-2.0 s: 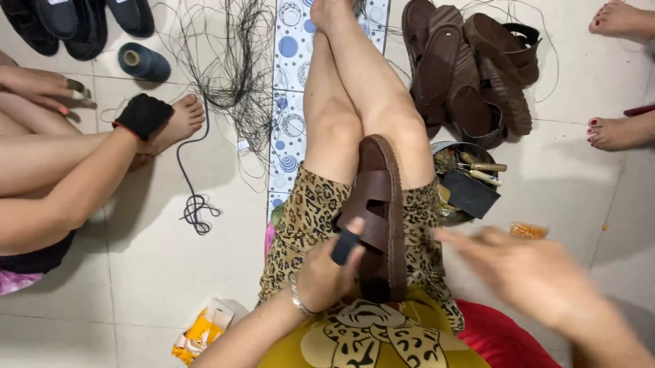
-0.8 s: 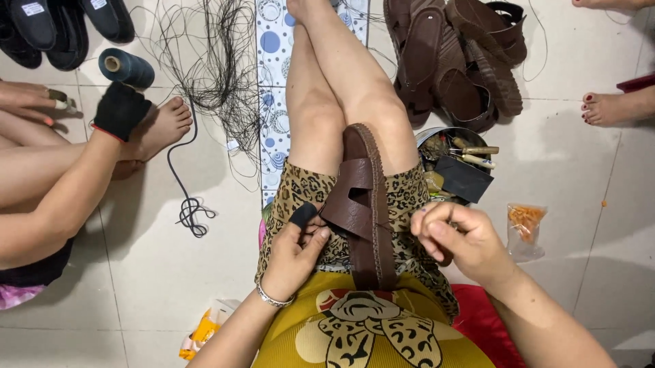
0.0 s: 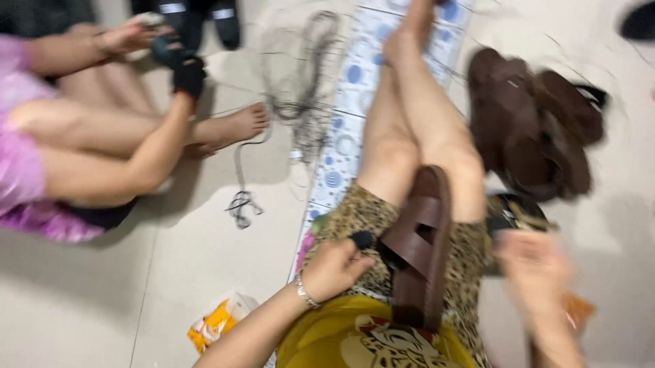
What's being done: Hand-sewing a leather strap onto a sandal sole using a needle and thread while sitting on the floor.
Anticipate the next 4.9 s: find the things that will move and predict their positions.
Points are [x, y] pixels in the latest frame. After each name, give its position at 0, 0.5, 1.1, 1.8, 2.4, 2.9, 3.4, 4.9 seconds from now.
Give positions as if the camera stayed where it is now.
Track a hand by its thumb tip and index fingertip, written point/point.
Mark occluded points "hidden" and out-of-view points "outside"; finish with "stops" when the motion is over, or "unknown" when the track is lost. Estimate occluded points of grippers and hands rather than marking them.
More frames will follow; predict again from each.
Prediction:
brown leather sandal: [420, 247] [420, 247] [420, 247] [420, 247] [430, 240] [419, 232] [424, 241] [426, 223]
wooden-handled sewing awl: hidden hidden [481, 277] hidden hidden hidden [460, 246] [442, 245]
left hand: [369, 259]/[351, 264] [375, 226]/[395, 230] [284, 128]/[294, 136] unknown
right hand: [513, 250]/[520, 239] [499, 277]/[504, 245] [491, 237]/[475, 261] [464, 251]/[457, 240] [451, 239]/[445, 231] [448, 240]/[441, 234] [447, 238]/[441, 232] [460, 263]/[439, 238]

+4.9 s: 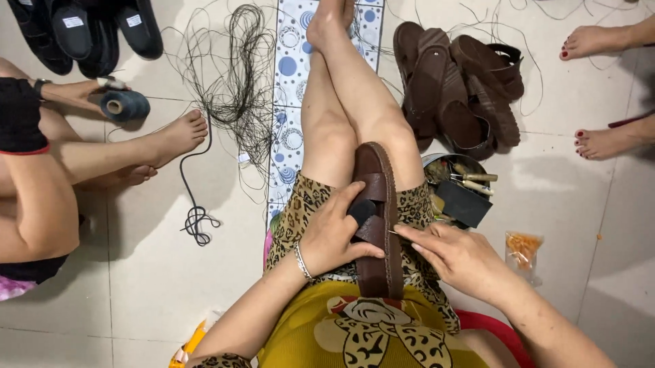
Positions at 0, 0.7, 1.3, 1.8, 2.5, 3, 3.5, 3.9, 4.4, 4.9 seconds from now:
brown leather sandal: [377, 220] [380, 197] [374, 224] [377, 220] [374, 221] [374, 221] [374, 221] [374, 221] [379, 219] [373, 215]
wooden-handled sewing awl: [401, 234] hidden hidden [485, 246] hidden hidden hidden hidden hidden hidden
left hand: [381, 256]/[361, 212] [372, 250]/[347, 210] [348, 255]/[349, 252] [343, 248]/[341, 244] [277, 245]/[284, 234] [333, 240]/[316, 230] [257, 180]/[273, 203] [288, 200]/[262, 170] [386, 268]/[374, 195] [383, 262]/[360, 196]
right hand: [420, 247]/[397, 228] [370, 248]/[378, 237] [392, 237]/[390, 228] [467, 253]/[456, 231] [451, 209]/[452, 203] [494, 215]/[488, 194] [422, 218]/[407, 255] [464, 214]/[457, 184] [425, 240]/[399, 232] [388, 240]/[396, 222]

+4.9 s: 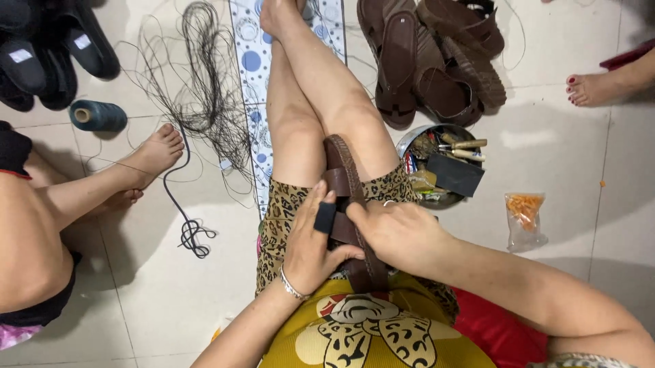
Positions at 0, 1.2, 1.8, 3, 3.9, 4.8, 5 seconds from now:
left hand: [363, 255]/[330, 193] [338, 241]/[332, 239] [352, 244]/[345, 236] [345, 255]/[340, 250] [298, 250]/[282, 270] [350, 239]/[346, 235] [345, 242]/[343, 240]
right hand: [364, 233]/[369, 214] [423, 235]/[398, 217] [388, 235]/[366, 210] [398, 227]/[374, 213] [371, 222]/[375, 212] [379, 220]/[383, 217] [415, 237]/[394, 220]

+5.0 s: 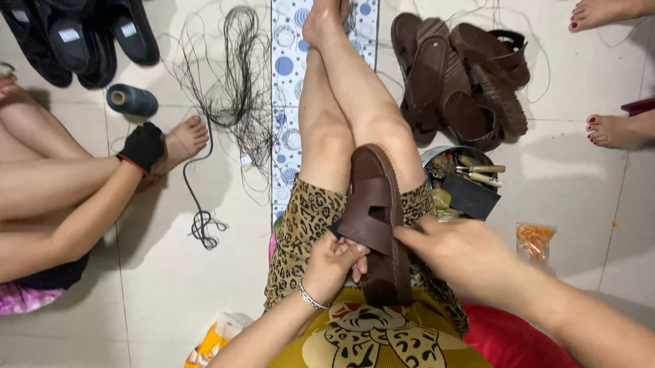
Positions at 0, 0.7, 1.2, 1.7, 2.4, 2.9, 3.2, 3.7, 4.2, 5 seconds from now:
brown leather sandal: [375, 224] [368, 221] [368, 221] [368, 221] [368, 221] [368, 221] [368, 221] [389, 241] [388, 212] [383, 213]
wooden-handled sewing awl: hidden hidden hidden hidden hidden hidden [499, 190] [457, 225] [415, 260] [407, 226]
left hand: [361, 247]/[359, 245] [331, 260]/[330, 235] [323, 241]/[321, 232] [295, 224]/[296, 220] [214, 172]/[235, 175] [235, 159]/[248, 169] [189, 200]/[197, 203] [217, 207]/[225, 206] [242, 211]/[244, 209] [395, 255]/[382, 182]
right hand: [434, 249]/[415, 231] [416, 255]/[413, 249] [425, 223]/[418, 206] [464, 197]/[459, 193] [427, 290]/[424, 289] [466, 189]/[462, 223] [480, 187]/[490, 175] [412, 263]/[414, 203] [392, 259]/[419, 205] [429, 235]/[408, 220]

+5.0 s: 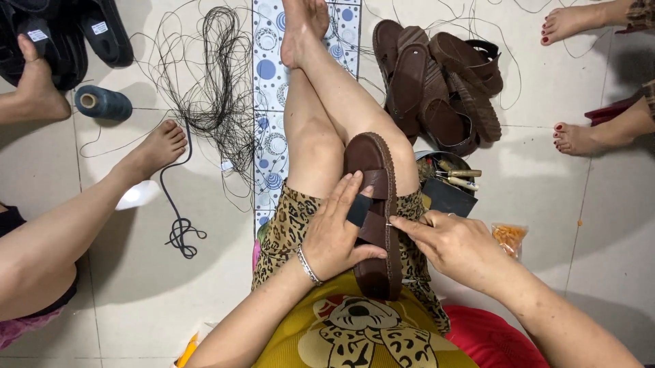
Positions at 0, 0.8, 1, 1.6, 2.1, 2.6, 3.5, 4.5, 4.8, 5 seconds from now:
brown leather sandal: [374, 215] [369, 213] [360, 213] [363, 215] stops
wooden-handled sewing awl: [397, 226] hidden hidden [436, 237] [512, 242] [585, 247] [417, 218] [424, 226] [480, 205] hidden
dark sewing thread strand: hidden hidden hidden [393, 233] hidden hidden [396, 193] hidden hidden hidden
left hand: [386, 256]/[371, 184] [332, 269]/[337, 252] [352, 256]/[351, 251] [332, 248]/[326, 242] [306, 248]/[314, 236] [293, 239]/[292, 228] [345, 280]/[332, 287] [306, 305]/[287, 323] [205, 236]/[200, 251] [269, 214]/[248, 196]
right hand: [418, 234]/[397, 220] [391, 217]/[394, 208] [379, 217]/[383, 212] [418, 251]/[410, 239] [416, 227]/[418, 219] [360, 29]/[350, 50] [421, 191]/[408, 216] [426, 193]/[430, 219] [475, 188]/[471, 169] [418, 233]/[395, 209]

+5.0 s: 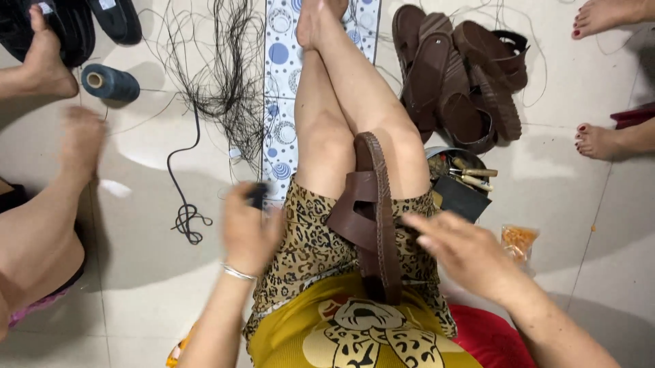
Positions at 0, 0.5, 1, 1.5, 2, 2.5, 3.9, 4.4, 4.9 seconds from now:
wooden-handled sewing awl: hidden hidden hidden hidden hidden hidden hidden [411, 241] [447, 225]
dark sewing thread strand: hidden [315, 170] hidden hidden hidden hidden hidden hidden [428, 179]
left hand: [278, 208]/[257, 189] [386, 264]/[371, 187] [357, 246]/[342, 200] [337, 249]/[325, 249] [363, 241]/[356, 240] [368, 239]/[371, 231] [228, 231]/[225, 224] [351, 279]/[355, 242] [317, 310]/[301, 322]
right hand: [430, 238]/[409, 213] [435, 243]/[402, 213] [399, 223]/[394, 216] [400, 225]/[408, 218] [403, 223]/[401, 219] [406, 227]/[403, 223] [396, 22]/[387, 29] [405, 245]/[399, 232] [448, 191]/[446, 217]

